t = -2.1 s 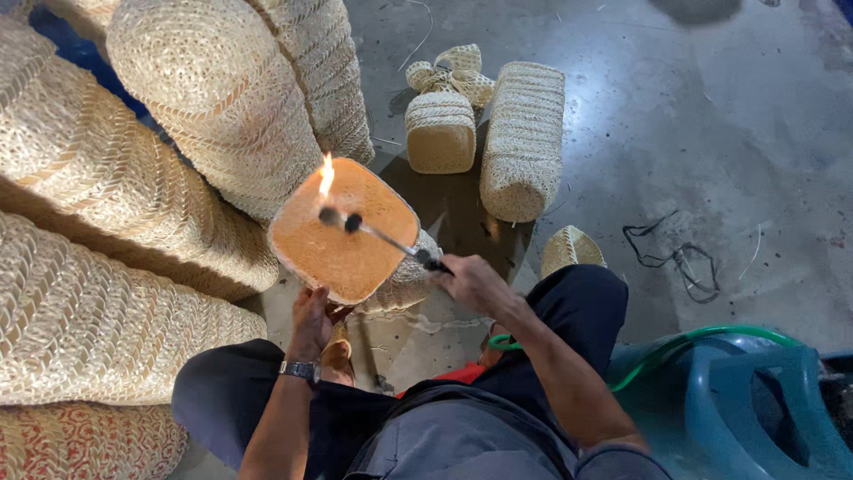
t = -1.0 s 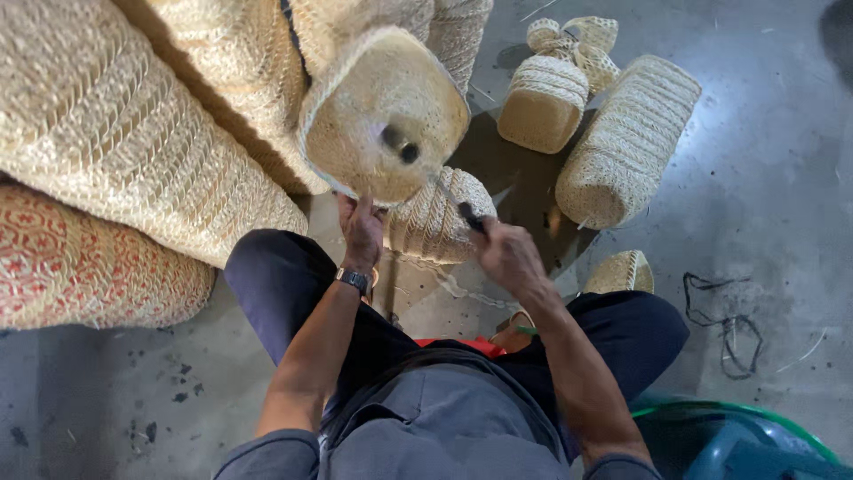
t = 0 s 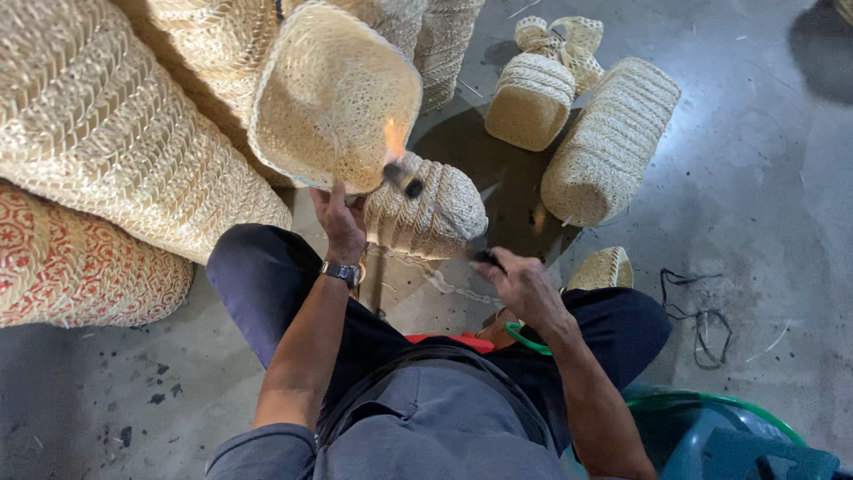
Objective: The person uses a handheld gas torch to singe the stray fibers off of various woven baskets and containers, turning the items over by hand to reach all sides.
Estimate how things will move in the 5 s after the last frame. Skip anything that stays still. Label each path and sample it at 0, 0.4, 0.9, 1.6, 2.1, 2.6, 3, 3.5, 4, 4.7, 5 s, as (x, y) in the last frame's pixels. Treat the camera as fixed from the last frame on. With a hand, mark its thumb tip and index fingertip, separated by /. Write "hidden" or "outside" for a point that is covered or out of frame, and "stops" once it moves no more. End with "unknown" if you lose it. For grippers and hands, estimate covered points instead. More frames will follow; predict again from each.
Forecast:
gas torch with green hose: (444, 216) (476, 183) (495, 177) (508, 165) (461, 158) (484, 176) (564, 166) (609, 177) (601, 175) (518, 142) (501, 144)
woven basket with loop: (336, 100) (344, 113) (364, 109) (387, 134) (424, 157) (422, 192) (435, 214) (428, 190) (438, 162) (382, 126) (364, 120)
left hand: (337, 180)/(322, 164) (336, 187)/(326, 171) (330, 161)/(331, 148) (337, 160)/(342, 159) (370, 170)/(372, 180) (366, 184)/(366, 180) (419, 175)/(435, 162) (436, 171)/(422, 134) (414, 152)/(417, 139) (323, 84)/(324, 97) (286, 75)/(288, 101)
right hand: (480, 265)/(486, 258) (506, 241)/(514, 241) (527, 234)/(531, 233) (536, 221)/(534, 219) (493, 213)/(500, 212) (520, 236)/(522, 234) (574, 230)/(569, 250) (602, 234)/(592, 260) (595, 226)/(583, 248) (573, 202)/(578, 232) (568, 205)/(571, 233)

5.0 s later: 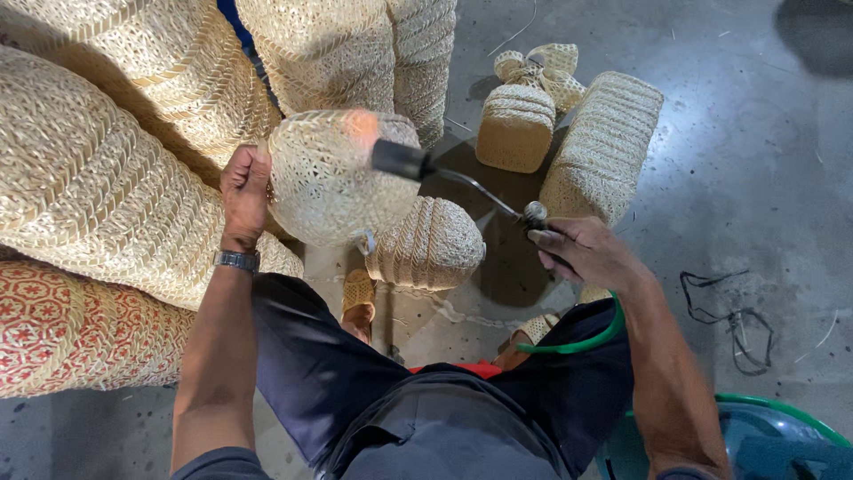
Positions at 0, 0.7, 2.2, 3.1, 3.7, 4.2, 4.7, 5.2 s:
gas torch with green hose: (467, 183) (489, 157) (460, 176) (471, 175) (478, 204) (489, 198) (524, 165) (509, 168)
woven basket with loop: (341, 176) (316, 160) (334, 137) (342, 137) (329, 122) (314, 120) (330, 154) (346, 152)
left hand: (265, 148)/(271, 170) (219, 142)/(234, 174) (275, 169)/(288, 181) (297, 177)/(310, 157) (269, 176)/(286, 156) (234, 159)/(251, 140) (234, 142)/(249, 132) (273, 147)/(287, 157)
right hand: (538, 232)/(546, 258) (552, 210)/(562, 242) (524, 236)/(522, 249) (530, 237)/(522, 236) (543, 251)/(555, 274) (551, 248)/(560, 275) (582, 215)/(580, 238) (564, 217)/(566, 237)

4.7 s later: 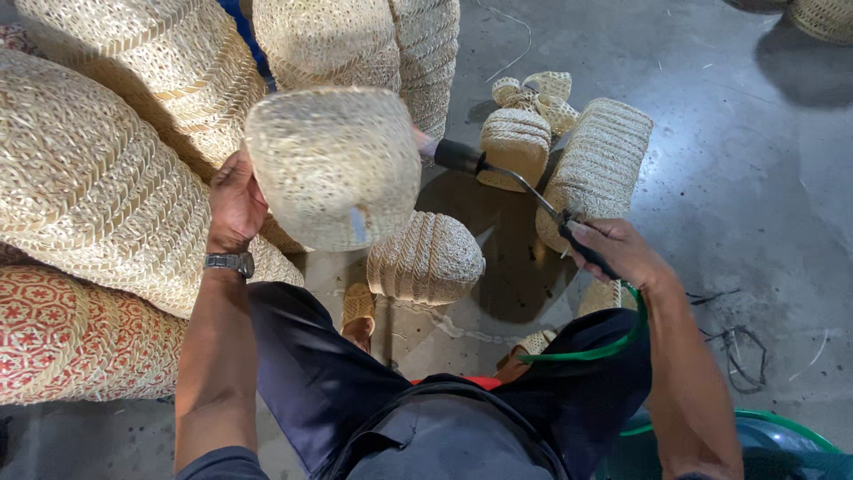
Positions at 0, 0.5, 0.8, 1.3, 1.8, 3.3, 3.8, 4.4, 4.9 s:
gas torch with green hose: (518, 180) (504, 182) (459, 225) (578, 150) (534, 114) (522, 118) (536, 148) (528, 224) (555, 234)
woven basket with loop: (333, 167) (348, 165) (344, 165) (320, 59) outside outside stops
woven basket with loop: (382, 267) (382, 267) (382, 267) (382, 267) (382, 267) (390, 248) (424, 256) (448, 273) (460, 235)
short stack of nested woven baskets: (429, 259) (429, 259) (429, 259) (429, 259) (429, 259) (438, 236) (471, 229) (510, 240) (514, 266)
left hand: (242, 153)/(257, 144) (279, 159)/(291, 169) (287, 172)/(295, 167) (248, 106)/(262, 93) outside (395, 243)/(376, 239) (460, 246)/(458, 262) (490, 263)/(491, 282) (454, 257)/(449, 267)
right hand: (574, 227)/(572, 249) (556, 229)/(558, 248) (528, 259)/(521, 265) (588, 206)/(580, 227) (548, 168)/(542, 194) (533, 159)/(530, 184) (515, 201)/(531, 210) (494, 262)/(524, 268) (526, 270)/(551, 279)

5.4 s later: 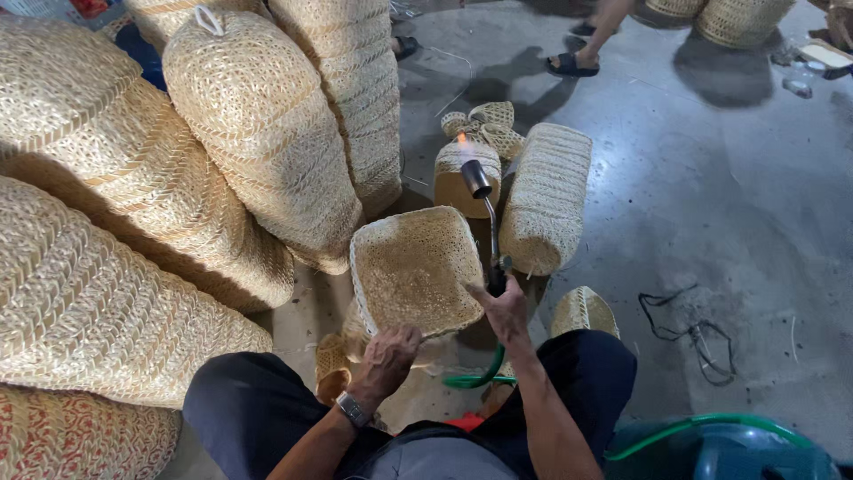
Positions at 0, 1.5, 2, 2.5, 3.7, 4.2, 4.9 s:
gas torch with green hose: (492, 227) (423, 248) (436, 214) (426, 238) (446, 203) (395, 211) (421, 226)
woven basket with loop: (416, 272) (288, 174) (283, 174) (275, 175) (330, 211) (365, 221) (358, 222)
left hand: (410, 346)/(415, 338) (322, 249)/(309, 232) (316, 246)/(311, 237) (311, 250)/(306, 237) (310, 266)/(315, 272) (336, 273)/(335, 282) (340, 275)/(341, 280)
right hand: (471, 284)/(493, 283) (464, 305)/(467, 297) (472, 270)/(480, 260) (466, 282)/(472, 274) (491, 246)/(507, 248) (444, 256)/(451, 250) (445, 272)/(468, 277)

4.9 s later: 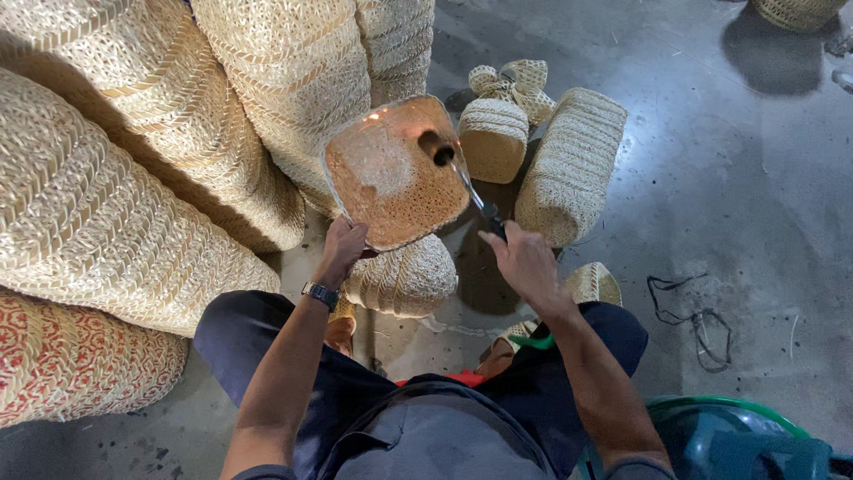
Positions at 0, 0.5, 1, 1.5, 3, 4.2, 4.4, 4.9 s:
gas torch with green hose: (465, 184) (480, 177) (544, 147) (478, 179) (416, 230) (466, 218) (473, 201) (485, 188)
woven basket with loop: (396, 172) (397, 183) (451, 224) (463, 283) (374, 175) (336, 150) (340, 149) (360, 153)
left hand: (366, 225)/(366, 230) (392, 248)/(388, 230) (432, 280)/(437, 297) (414, 275)/(402, 241) (376, 251)/(365, 234) (361, 237)/(342, 218) (357, 235)/(344, 216) (342, 226)/(342, 213)
right hand: (484, 234)/(505, 243) (490, 233)/(502, 235) (516, 221)/(527, 227) (503, 245)/(519, 241) (455, 263)/(473, 264) (494, 271)/(505, 272) (505, 257)/(518, 260) (517, 246)/(532, 253)

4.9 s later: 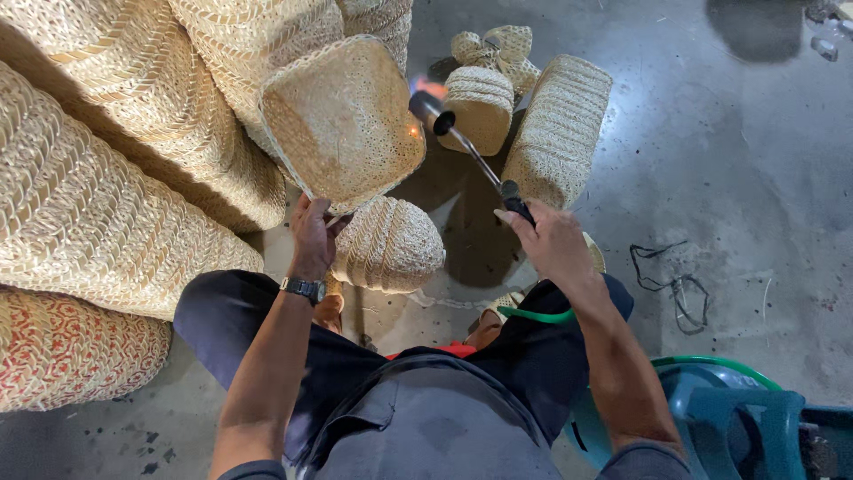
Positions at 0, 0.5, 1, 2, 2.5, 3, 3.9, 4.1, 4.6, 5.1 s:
gas torch with green hose: (473, 156) (478, 157) (450, 159) (483, 176) (557, 173) (577, 184) (468, 180) (451, 181) (474, 163) (480, 177)
woven basket with loop: (343, 123) (368, 141) (404, 156) (384, 170) (386, 175) (380, 198) (339, 169) (333, 174) (311, 165) (284, 153)
left hand: (327, 200)/(326, 187) (338, 204)/(339, 200) (358, 207)/(362, 208) (325, 201)/(328, 199) (326, 172)/(327, 154) (406, 169)/(407, 137) (292, 160)/(299, 174) (273, 167)/(280, 186) (220, 169)/(234, 170) (175, 174)/(208, 149)
right hand: (507, 216)/(522, 223) (506, 208)/(525, 215) (486, 213)/(494, 207) (516, 232)/(526, 257) (569, 228)/(561, 253) (579, 235)/(569, 251) (520, 235)/(530, 258) (512, 230)/(514, 249) (527, 214)/(539, 238) (538, 224)/(551, 251)

